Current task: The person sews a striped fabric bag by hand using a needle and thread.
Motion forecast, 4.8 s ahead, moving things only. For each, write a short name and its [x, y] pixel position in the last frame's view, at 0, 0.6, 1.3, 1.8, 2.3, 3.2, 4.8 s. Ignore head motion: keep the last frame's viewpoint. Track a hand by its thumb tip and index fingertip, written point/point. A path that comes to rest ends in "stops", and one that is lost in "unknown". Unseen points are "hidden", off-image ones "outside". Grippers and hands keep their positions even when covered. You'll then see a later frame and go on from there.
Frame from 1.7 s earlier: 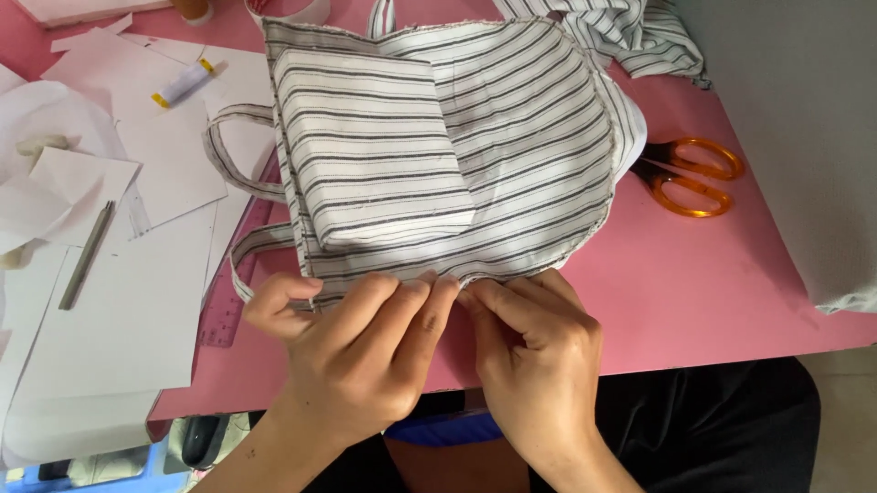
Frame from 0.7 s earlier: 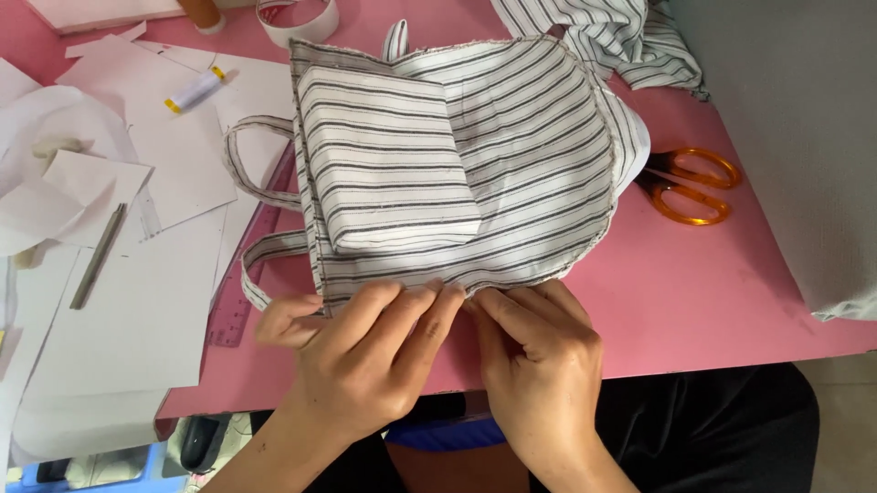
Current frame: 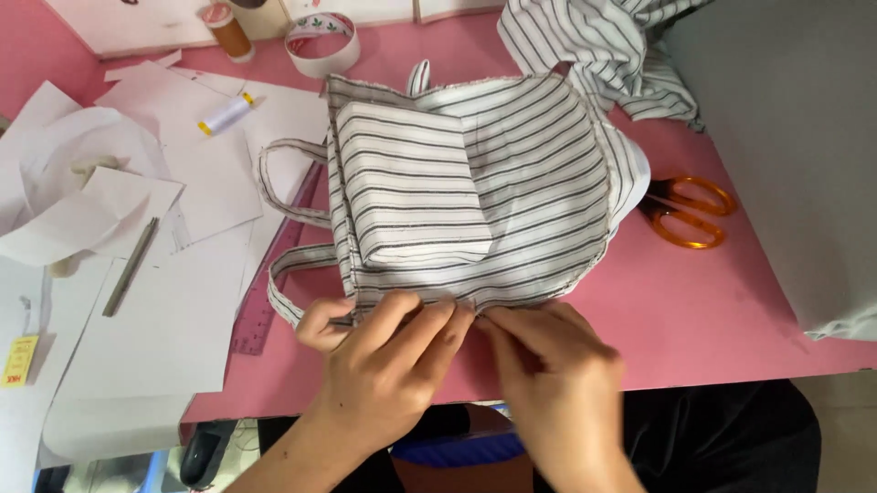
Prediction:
striped fabric bag: [473, 194] [461, 196] [454, 200] [438, 198] [440, 197] [439, 196] [427, 198]
needle with white thread: [478, 315] [494, 276] [460, 292] [590, 297] [541, 307] [434, 333] hidden
left hand: [431, 309]/[458, 315] [418, 298]/[449, 309] [401, 319]/[441, 314] [408, 293]/[422, 297] [410, 280]/[426, 298] [412, 277]/[422, 286] [401, 274]/[410, 284]
right hand: [499, 323]/[493, 310] [503, 265]/[501, 256] [476, 289]/[463, 296] [775, 213]/[746, 218] [584, 319]/[571, 305] [461, 355]/[446, 354] unknown

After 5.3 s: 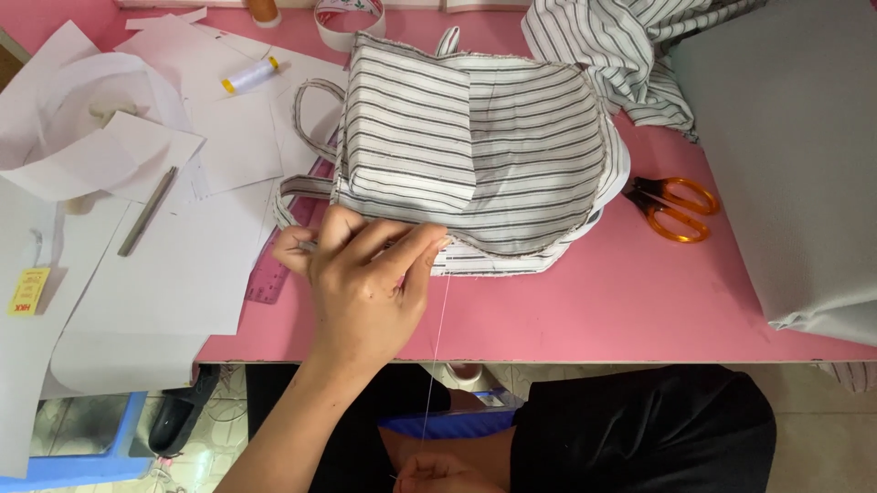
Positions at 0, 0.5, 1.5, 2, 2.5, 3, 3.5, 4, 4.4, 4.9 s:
striped fabric bag: [471, 157] [474, 158] [523, 176] [526, 173] [524, 163] [543, 158] [520, 155] [524, 151] [535, 150] [548, 151]
needle with white thread: [426, 414] [438, 384] [564, 247] [568, 283] [613, 282] [641, 245] [501, 237] [494, 232] [512, 224] [527, 220]
left hand: [431, 227]/[444, 238] [438, 238]/[446, 232] [470, 275]/[506, 277] [473, 268]/[508, 270] [490, 241]/[506, 241] [444, 230]/[445, 188] [438, 245]/[433, 208] [419, 232]/[418, 212] [435, 220]/[433, 194] [454, 224]/[421, 249]
right hand: [405, 484]/[404, 487] [449, 474]/[441, 469] [564, 252]/[568, 283] [585, 270]/[558, 309] [657, 272]/[618, 265] [646, 255]/[654, 228] [515, 243]/[506, 225] [510, 246]/[510, 221] [525, 235]/[524, 214] [539, 231]/[530, 213]

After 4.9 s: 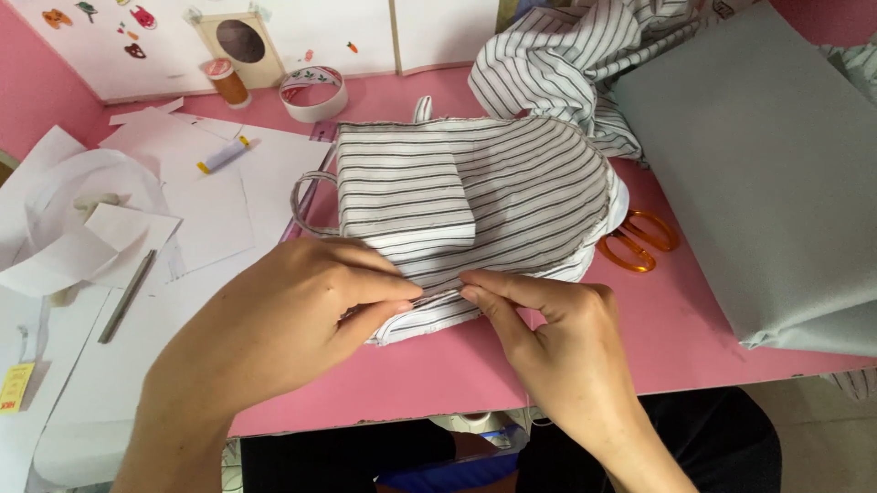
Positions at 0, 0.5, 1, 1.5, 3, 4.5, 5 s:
striped fabric bag: [469, 219] [469, 213] [434, 199] [437, 206] [431, 221] [450, 223] [450, 224]
needle with white thread: [459, 285] [454, 283] [429, 269] [430, 273] hidden [464, 320] [495, 311]
left hand: [389, 297]/[356, 326] [380, 286]/[363, 322] [376, 283]/[393, 289] [414, 284]/[413, 267] [415, 304]/[413, 290] [441, 302]/[448, 310] [441, 294]/[446, 301]
right hand: [470, 295]/[462, 277] [463, 297]/[456, 275] [440, 276]/[437, 257] [441, 276]/[433, 261] [427, 307]/[414, 288] [471, 335]/[465, 323] [503, 334]/[499, 315]

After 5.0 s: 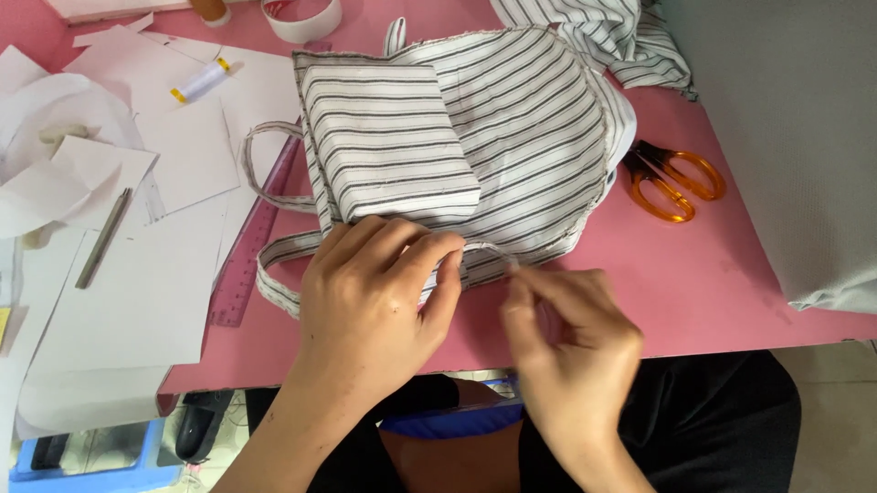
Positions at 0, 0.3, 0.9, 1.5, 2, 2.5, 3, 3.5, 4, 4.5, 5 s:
striped fabric bag: [459, 153] [461, 158] [460, 152] [458, 149] [458, 148] [455, 152] [456, 153] [460, 154] [461, 162] [454, 163] [439, 153]
needle with white thread: [510, 263] [536, 296] [483, 263] [475, 262] [477, 261] [473, 274] [475, 273] [475, 274] [473, 279] [470, 285] [448, 248]
left hand: [447, 241]/[452, 249] [444, 240]/[454, 252] [449, 240]/[460, 243] [458, 241]/[462, 248] [453, 239]/[457, 259] [430, 248]/[458, 269] [442, 259]/[457, 266] [436, 256]/[457, 265] [427, 264]/[449, 280] [433, 274]/[443, 293] [403, 275]/[426, 277]
right hand: [518, 289]/[514, 267] [565, 319]/[552, 300] [490, 283]/[481, 274] [485, 277]/[465, 269] [486, 281]/[468, 274] [490, 286]/[468, 284] [492, 285]/[468, 290] [496, 291]/[477, 273] [494, 295]/[478, 281] [491, 301]/[477, 283] [457, 243]/[450, 258]

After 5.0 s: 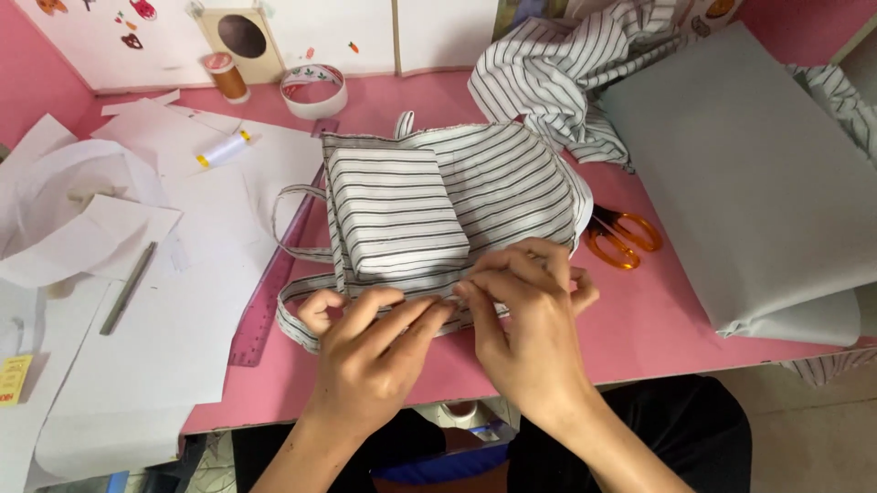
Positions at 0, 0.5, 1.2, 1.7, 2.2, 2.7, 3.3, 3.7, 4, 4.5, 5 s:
striped fabric bag: [452, 219] [447, 213] [441, 213] [435, 217] [438, 213] [436, 212] [438, 214] [438, 217] [443, 222] [436, 215] [437, 215]
needle with white thread: [456, 289] [481, 264] [447, 285] [546, 333] [535, 296] [445, 294] [442, 353] [447, 389] [451, 391] [426, 459] [443, 436]
left hand: [431, 308]/[445, 310] [416, 287]/[435, 302] [406, 290]/[432, 298] [405, 290]/[425, 298] [403, 279]/[424, 294] [410, 277]/[422, 292] [403, 278]/[419, 290] [408, 275]/[421, 296] [415, 275]/[424, 292] [410, 271]/[418, 281] [401, 271]/[416, 282]
right hand: [464, 285]/[458, 297] [488, 273]/[479, 262] [459, 275]/[453, 265] [591, 295]/[568, 265] [567, 299]/[536, 283] [463, 306]/[460, 304] [445, 394]/[437, 391] [442, 438]/[439, 442] [455, 433]/[450, 435] outside [449, 457]/[444, 468]

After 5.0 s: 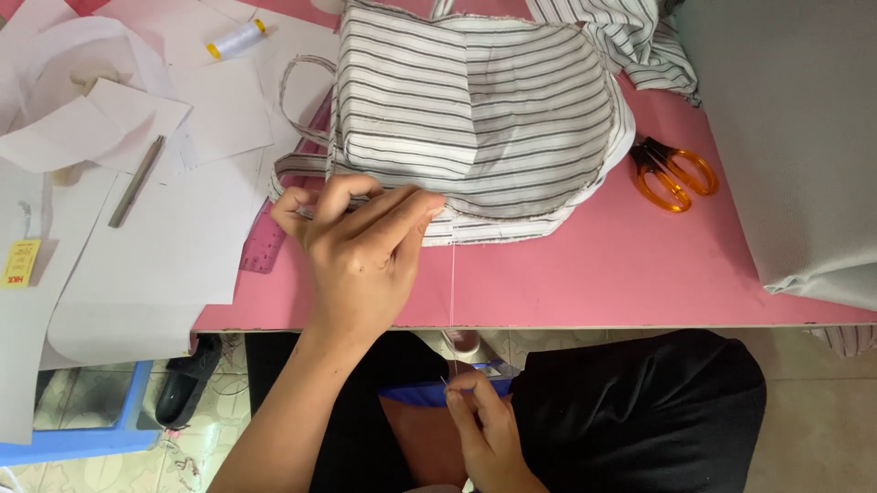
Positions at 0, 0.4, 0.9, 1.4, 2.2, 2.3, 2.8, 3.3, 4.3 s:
striped fabric bag: [473, 126] [474, 122] [468, 117] [472, 123] [472, 121] [473, 122] [467, 123] [465, 120] [455, 111]
needle with white thread: [449, 373] [470, 365] [467, 225] [484, 273] [498, 378] [493, 386] [476, 366] [470, 367] [464, 306]
left hand: [424, 191]/[441, 204] [429, 191]/[441, 206] [432, 194]/[442, 206] [425, 194]/[436, 204] [423, 185]/[434, 201] [422, 186]/[434, 204] [413, 182]/[428, 206] stops
right hand: [454, 393]/[448, 403] [485, 380]/[489, 378] [469, 244]/[460, 237] [495, 294]/[478, 307] [483, 377]/[494, 330] [476, 390]/[486, 346] [478, 379]/[478, 378] [462, 394]/[461, 390] [541, 289]/[532, 286]

